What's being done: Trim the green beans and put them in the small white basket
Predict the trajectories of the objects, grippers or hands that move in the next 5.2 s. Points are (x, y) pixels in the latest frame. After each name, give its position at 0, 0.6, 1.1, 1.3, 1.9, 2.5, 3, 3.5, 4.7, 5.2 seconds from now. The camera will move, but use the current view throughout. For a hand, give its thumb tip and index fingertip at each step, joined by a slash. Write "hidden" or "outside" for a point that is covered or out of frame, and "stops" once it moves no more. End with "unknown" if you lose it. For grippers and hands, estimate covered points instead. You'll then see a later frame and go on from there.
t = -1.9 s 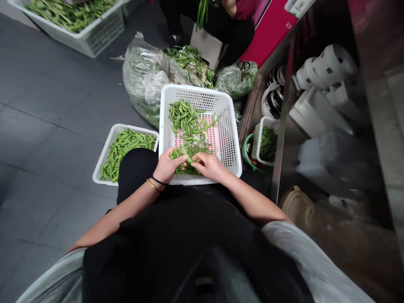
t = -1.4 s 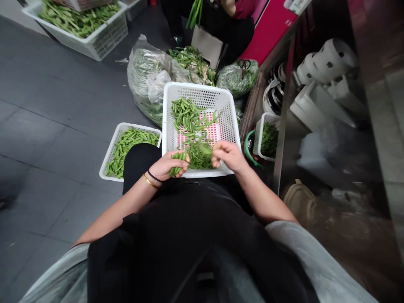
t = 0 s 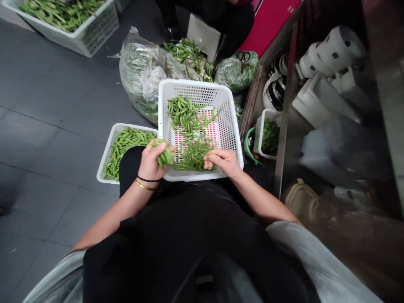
handful of green beans: (164, 155) (170, 158) (175, 160) (174, 160) (180, 163) (181, 160) (142, 151) hidden hidden hidden
handful of green beans: hidden hidden hidden hidden hidden hidden hidden hidden (197, 151) (197, 160)
left hand: (168, 147)/(167, 148) (181, 156)/(179, 152) (187, 155)/(185, 151) (185, 152)/(182, 152) (192, 162)/(187, 157) (194, 164)/(194, 154) (159, 151)/(158, 141) (123, 138)/(115, 139) (194, 142)/(193, 147) (203, 159)/(199, 161)
right hand: (208, 157)/(203, 160) (204, 132)/(207, 134) (189, 153)/(192, 159) (189, 161)/(191, 162) (201, 155)/(199, 152) (204, 163)/(204, 160) (212, 153)/(216, 153) (208, 142)/(211, 142) (204, 154)/(203, 158) (209, 156)/(207, 161)

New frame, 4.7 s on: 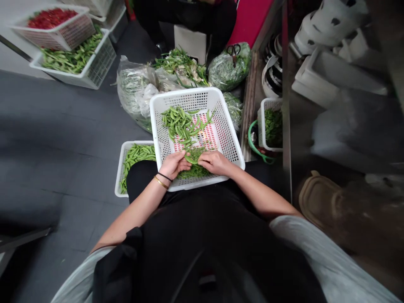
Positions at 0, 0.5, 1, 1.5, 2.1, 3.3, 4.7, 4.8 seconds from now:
handful of green beans: (191, 159) (190, 170) (187, 171) (167, 152) (179, 155) (179, 171) (168, 173) (169, 173)
left hand: (187, 151)/(188, 155) (195, 168)/(193, 170) (196, 177)/(193, 173) (169, 148)/(169, 147) (180, 152)/(183, 156) (177, 160)/(181, 164) (165, 152)/(174, 166) (173, 157)/(179, 164)
right hand: (198, 162)/(199, 165) (201, 164)/(201, 168) (192, 171)/(195, 172) (211, 161)/(214, 160) (191, 151)/(193, 151) (193, 162)/(195, 170) (185, 151)/(186, 149) (186, 149)/(186, 148)

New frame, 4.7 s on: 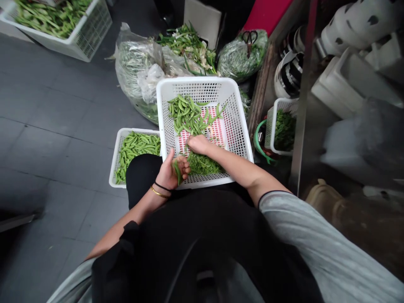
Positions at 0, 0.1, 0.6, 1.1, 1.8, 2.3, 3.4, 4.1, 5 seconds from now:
handful of green beans: (177, 172) (178, 172) (190, 157) (192, 161) (192, 164) (174, 156) (191, 170) (167, 165) (185, 162)
left hand: (176, 148)/(183, 164) (184, 155)/(188, 162) (201, 158)/(200, 157) (200, 155)/(200, 158) (204, 168)/(198, 171) (173, 146)/(179, 151) (204, 172)/(203, 157) (177, 156)/(179, 151) (196, 159)/(186, 162)
right hand: (191, 146)/(191, 144) (192, 144)/(192, 143) (205, 155)/(202, 153) (205, 150)/(205, 154) (200, 158)/(200, 160) (201, 142)/(206, 137) (201, 169)/(197, 164) (200, 140)/(198, 140) (199, 165)/(201, 167)

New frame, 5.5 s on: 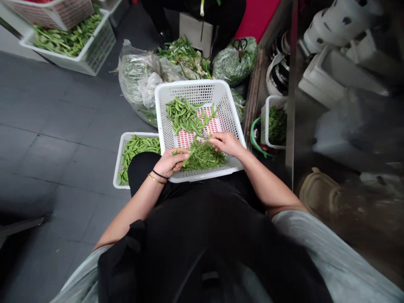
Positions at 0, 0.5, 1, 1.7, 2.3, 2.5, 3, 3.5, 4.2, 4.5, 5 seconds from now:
handful of green beans: (177, 157) (189, 160) (167, 146) (183, 153) (178, 154) (180, 156) (185, 160) (175, 151) (158, 149) (169, 155) (182, 157)
left hand: (190, 156)/(189, 154) (199, 167)/(197, 164) (167, 138)/(167, 138) (191, 163)/(190, 148) (192, 150)/(188, 153) (192, 150)/(187, 155) (193, 150)/(194, 154) (186, 149)/(182, 147) (163, 140)/(164, 142) (178, 146)/(181, 143) (196, 156)/(194, 157)
right hand: (209, 141)/(210, 147) (197, 161)/(201, 163) (212, 159)/(218, 161) (203, 140)/(204, 141) (192, 160)/(194, 157) (195, 164)/(196, 165) (193, 145)/(197, 147) (196, 156)/(197, 154) (212, 147)/(209, 141) (195, 134)/(195, 133) (195, 151)/(197, 155)

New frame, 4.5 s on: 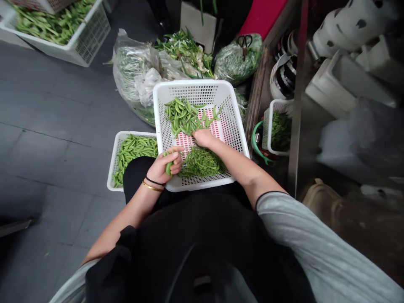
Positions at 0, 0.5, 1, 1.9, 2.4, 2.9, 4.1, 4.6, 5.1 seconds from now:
handful of green beans: (169, 165) (183, 167) (175, 161) (179, 164) (191, 171) (163, 158) (184, 183) (171, 167) (184, 170)
left hand: (179, 156)/(183, 151) (198, 167)/(196, 167) (191, 159)/(181, 159) (193, 170)/(198, 157) (198, 179)/(197, 175) (172, 146)/(169, 150) (199, 178)/(199, 174) (186, 164)/(180, 163) (200, 174)/(193, 170)
right hand: (196, 138)/(196, 137) (198, 160)/(199, 164) (211, 159)/(210, 154) (200, 164)/(201, 169) (204, 174)/(208, 174) (211, 163)/(212, 162) (199, 169)/(201, 171) (204, 171)/(202, 156) (200, 168)/(200, 168)

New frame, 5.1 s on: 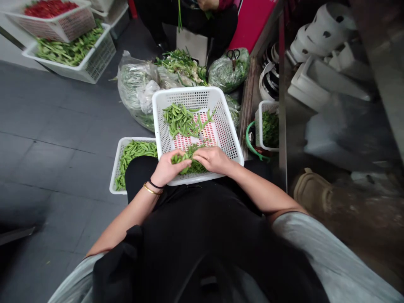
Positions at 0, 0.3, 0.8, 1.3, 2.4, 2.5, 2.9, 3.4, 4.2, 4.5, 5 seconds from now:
handful of green beans: (179, 160) (159, 156) (171, 158) (179, 179) (180, 167) (178, 163) (175, 155) (162, 152) (160, 151) (166, 156) (176, 168)
left hand: (193, 163)/(187, 161) (163, 145)/(161, 149) (183, 152)/(180, 151) (193, 176)/(192, 176) (193, 165)/(190, 168) (189, 158)/(186, 159) (186, 157)/(184, 151) (163, 142)/(163, 148) (159, 140)/(167, 141) (172, 148)/(173, 148) (187, 162)/(186, 161)
right hand: (194, 159)/(195, 161) (203, 155)/(203, 148) (194, 153)/(196, 153) (192, 167)/(197, 170) (193, 158)/(196, 163) (192, 153)/(195, 158) (186, 153)/(191, 158) (208, 150)/(215, 152) (191, 129)/(197, 134) (194, 128)/(198, 128) (190, 160)/(189, 159)

